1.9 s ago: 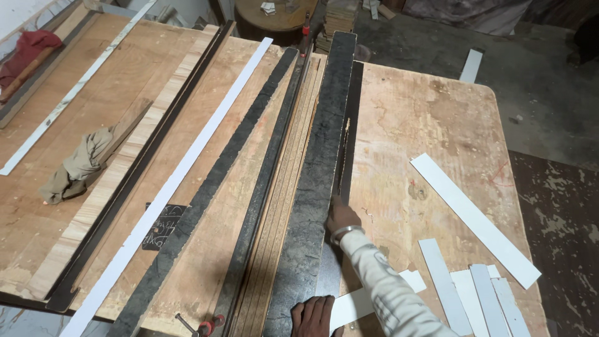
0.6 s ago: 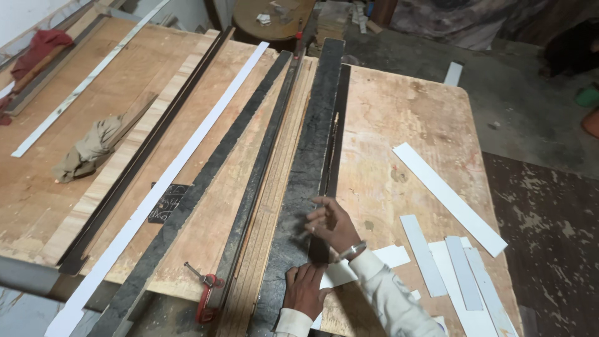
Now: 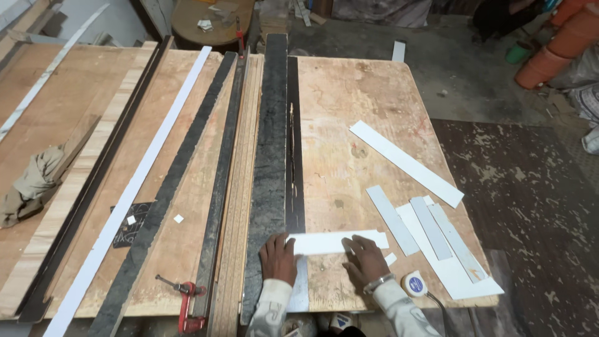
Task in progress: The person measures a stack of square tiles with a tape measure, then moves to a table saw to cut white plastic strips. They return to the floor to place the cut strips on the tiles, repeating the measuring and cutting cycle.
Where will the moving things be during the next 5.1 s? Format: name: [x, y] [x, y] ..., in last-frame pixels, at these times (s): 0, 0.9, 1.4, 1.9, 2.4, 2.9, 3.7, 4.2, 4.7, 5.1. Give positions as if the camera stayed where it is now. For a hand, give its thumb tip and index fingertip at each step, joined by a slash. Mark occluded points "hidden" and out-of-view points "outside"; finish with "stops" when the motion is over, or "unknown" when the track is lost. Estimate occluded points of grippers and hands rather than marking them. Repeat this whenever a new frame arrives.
notched white plastic strip: [335, 242] [336, 236] [336, 236] [336, 236] [336, 236] [331, 221] [327, 182] [326, 175] [329, 164] [330, 196]
left hand: [300, 255]/[292, 238] [287, 245]/[277, 213] [294, 243]/[278, 216] [295, 245]/[284, 216] [298, 247]/[278, 216] [299, 250]/[276, 220] [300, 260]/[275, 228] [299, 268]/[274, 236] [298, 265]/[275, 234] [297, 258]/[275, 232]
right hand: [345, 265]/[345, 239] [358, 317]/[357, 318] [355, 312]/[354, 313] [349, 305]/[350, 307] [350, 280]/[365, 258] [322, 233]/[326, 214] [318, 197]/[318, 180] [317, 190]/[318, 174] [318, 175]/[323, 161] [319, 209]/[321, 194]

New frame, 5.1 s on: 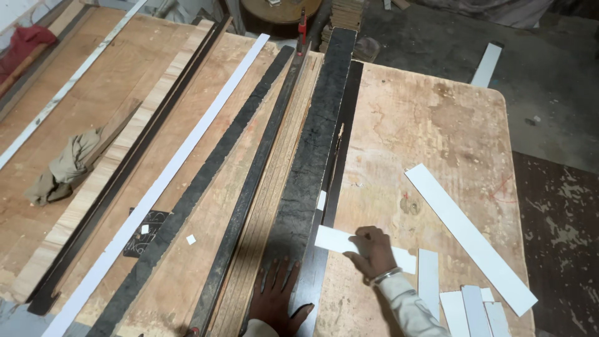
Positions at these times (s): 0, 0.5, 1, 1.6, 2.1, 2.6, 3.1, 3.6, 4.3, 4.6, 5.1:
notched white plastic strip: [363, 249] [358, 251] [359, 245] [359, 244] [360, 313] [359, 241] [360, 232] [362, 217] [378, 259] [376, 272] [377, 272]
left hand: [309, 307]/[293, 266] [310, 307]/[295, 265] [310, 306]/[295, 266] [309, 306]/[295, 266] [311, 307]/[294, 262] [309, 300]/[298, 262] [309, 309]/[295, 270] [309, 313]/[295, 273] [309, 303]/[298, 264] [311, 299]/[300, 260] [312, 294]/[301, 257]
right hand: [346, 254]/[354, 237] [346, 261]/[352, 238] [345, 254]/[352, 232] [345, 252]/[351, 229] [351, 326]/[345, 298] [349, 250]/[354, 226] [347, 240]/[356, 218] [349, 225]/[356, 207] [359, 263]/[366, 249] [351, 283]/[358, 260] [340, 289]/[349, 269]

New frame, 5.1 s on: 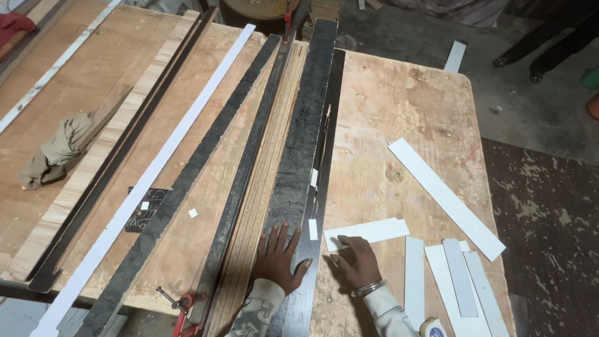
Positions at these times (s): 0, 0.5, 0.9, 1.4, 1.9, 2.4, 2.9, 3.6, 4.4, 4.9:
small white plastic piece: [313, 229] [313, 229] [313, 229] [313, 229] [316, 244] [357, 285] outside outside outside [551, 212]
small white plastic piece: [314, 178] [314, 178] [314, 178] [312, 210] [313, 213] [310, 212] [326, 252] [364, 274] [408, 300] [547, 215]
white and blue tape measure: [432, 330] [432, 330] [432, 330] [432, 330] [432, 330] [432, 330] [432, 330] [422, 322] [429, 301] [537, 221]
left hand: [308, 260]/[297, 229] [308, 261]/[297, 228] [308, 259]/[297, 228] [307, 260]/[297, 229] [303, 258]/[297, 227] [306, 222]/[318, 208] [330, 251]/[319, 239] [410, 318]/[392, 285] [440, 308]/[421, 290] [569, 226]/[546, 209]
right hand: [334, 256]/[341, 238] [322, 251]/[329, 230] [314, 235]/[320, 207] [315, 222]/[316, 210] [315, 251]/[318, 229] [352, 297]/[350, 284] outside outside [537, 336]/outside [537, 218]/[522, 216]

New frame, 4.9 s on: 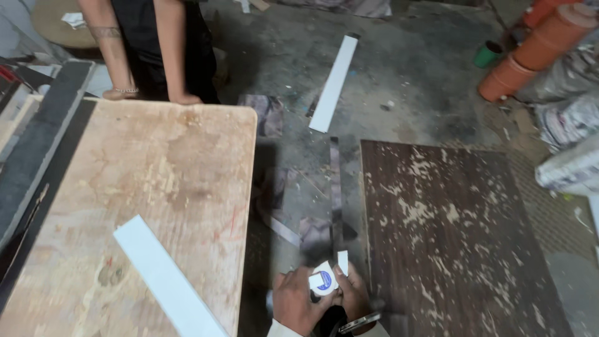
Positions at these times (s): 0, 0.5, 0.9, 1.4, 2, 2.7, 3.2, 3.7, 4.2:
small white plastic piece: [343, 263] [350, 136] [325, 83] [280, 20] [226, 32] [216, 65] [217, 72] stops
small white plastic piece: [315, 281] [329, 162] [295, 123] [256, 51] [221, 50] [210, 71] [211, 78] stops
white and blue tape measure: [323, 280] [336, 162] [322, 117] [288, 46] [237, 40] [226, 65] [227, 67] [227, 62] hidden
left hand: [335, 293]/[313, 274] [346, 164]/[328, 155] [294, 119]/[296, 120] [255, 50]/[252, 50] [216, 46]/[213, 51] [203, 67]/[201, 72] [207, 77]/[203, 81] stops
right hand: [340, 266]/[331, 263] [338, 164]/[338, 167] [319, 112]/[322, 114] [283, 48]/[286, 47] [231, 48]/[221, 42] [223, 72]/[215, 70] [223, 71]/[218, 69] [223, 68]/[219, 65] [218, 72]/[213, 69]

